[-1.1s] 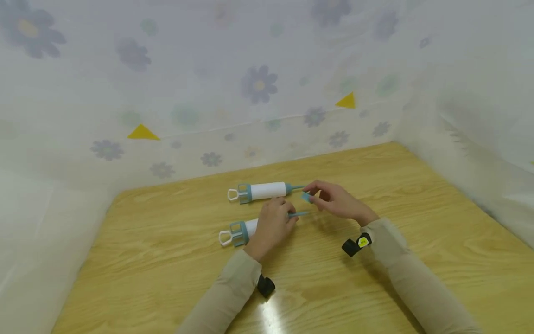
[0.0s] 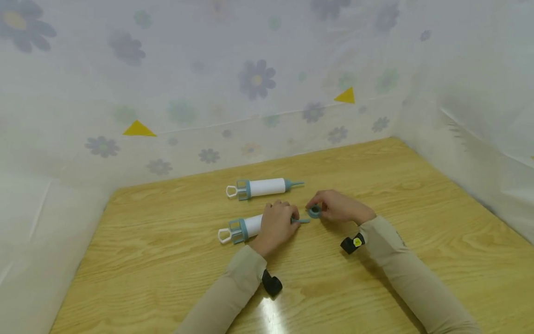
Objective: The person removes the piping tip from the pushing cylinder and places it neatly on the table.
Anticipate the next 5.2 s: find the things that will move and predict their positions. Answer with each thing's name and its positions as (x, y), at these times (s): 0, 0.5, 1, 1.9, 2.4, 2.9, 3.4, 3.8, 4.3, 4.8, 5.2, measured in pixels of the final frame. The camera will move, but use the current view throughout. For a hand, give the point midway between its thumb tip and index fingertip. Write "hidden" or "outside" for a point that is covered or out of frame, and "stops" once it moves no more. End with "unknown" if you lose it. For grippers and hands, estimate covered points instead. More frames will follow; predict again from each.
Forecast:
left hand: (302, 221) (302, 220) (301, 210) (277, 196) (263, 190) (256, 189) (258, 190) (260, 195) stops
right hand: (316, 210) (315, 211) (309, 210) (297, 201) (292, 194) (285, 186) (289, 187) (291, 188) (292, 188) (294, 193) (294, 193)

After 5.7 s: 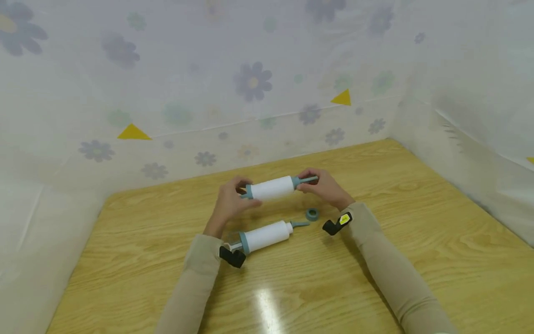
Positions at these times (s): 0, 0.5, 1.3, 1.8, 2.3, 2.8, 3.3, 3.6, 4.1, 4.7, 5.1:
teal piping tip: (308, 179) (315, 171) (315, 170) (313, 171) (314, 173) (316, 173) (318, 175) (316, 175) (311, 172) (316, 171) (316, 173)
left hand: (260, 192) (268, 193) (269, 198) stops
right hand: (299, 184) (303, 175) (306, 175) (306, 177) (306, 178) (304, 177) (304, 182) (305, 181) (299, 175) (303, 175) (305, 177)

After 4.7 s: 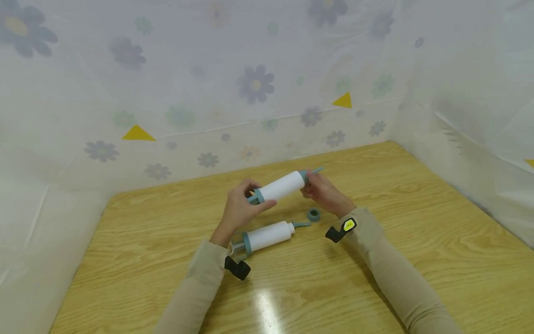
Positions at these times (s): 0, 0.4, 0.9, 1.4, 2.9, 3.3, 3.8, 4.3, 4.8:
right hand: (305, 176) (306, 177) (303, 174) (303, 171) (304, 175) (308, 172) (309, 177) (312, 175) (316, 172)

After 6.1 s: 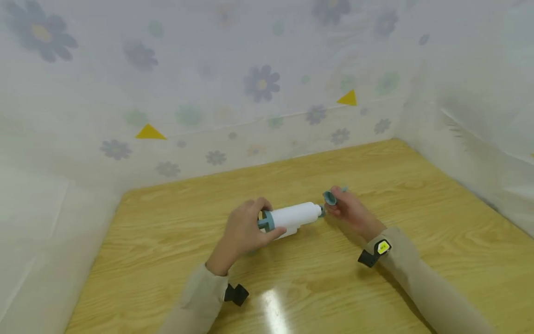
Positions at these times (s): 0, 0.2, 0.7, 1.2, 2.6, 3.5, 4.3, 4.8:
white piping cylinder with teal plunger: (292, 216) (289, 228) (288, 251) (284, 250) (270, 230) stops
teal piping tip: (341, 191) (343, 203) (343, 222) (344, 222) (336, 228) (320, 233) (317, 231) (322, 229)
teal screw ring: (330, 198) (332, 211) (332, 230) (333, 231) (328, 230) (328, 230) (325, 231) (335, 227)
left hand: (279, 223) (278, 233) (280, 255) (281, 252) (330, 229) stops
right hand: (335, 197) (337, 208) (335, 226) (332, 228) (338, 223) (329, 234) (327, 227) (336, 227)

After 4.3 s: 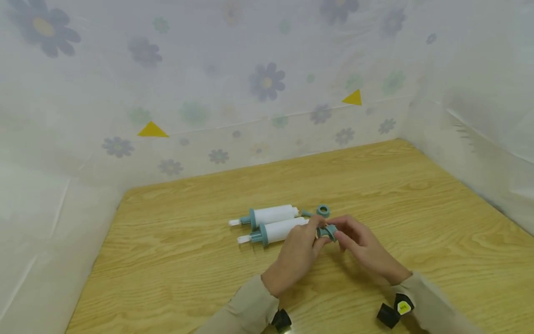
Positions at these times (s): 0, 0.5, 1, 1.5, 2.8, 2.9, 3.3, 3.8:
teal piping tip: (324, 232) (328, 230) (327, 234) (327, 235) (328, 240) stops
teal screw ring: (331, 232) (341, 228) (339, 232) (339, 236) (343, 238) stops
right hand: (333, 228) (342, 228) (341, 232) (340, 235) (342, 240) (343, 241) (342, 240) (345, 237)

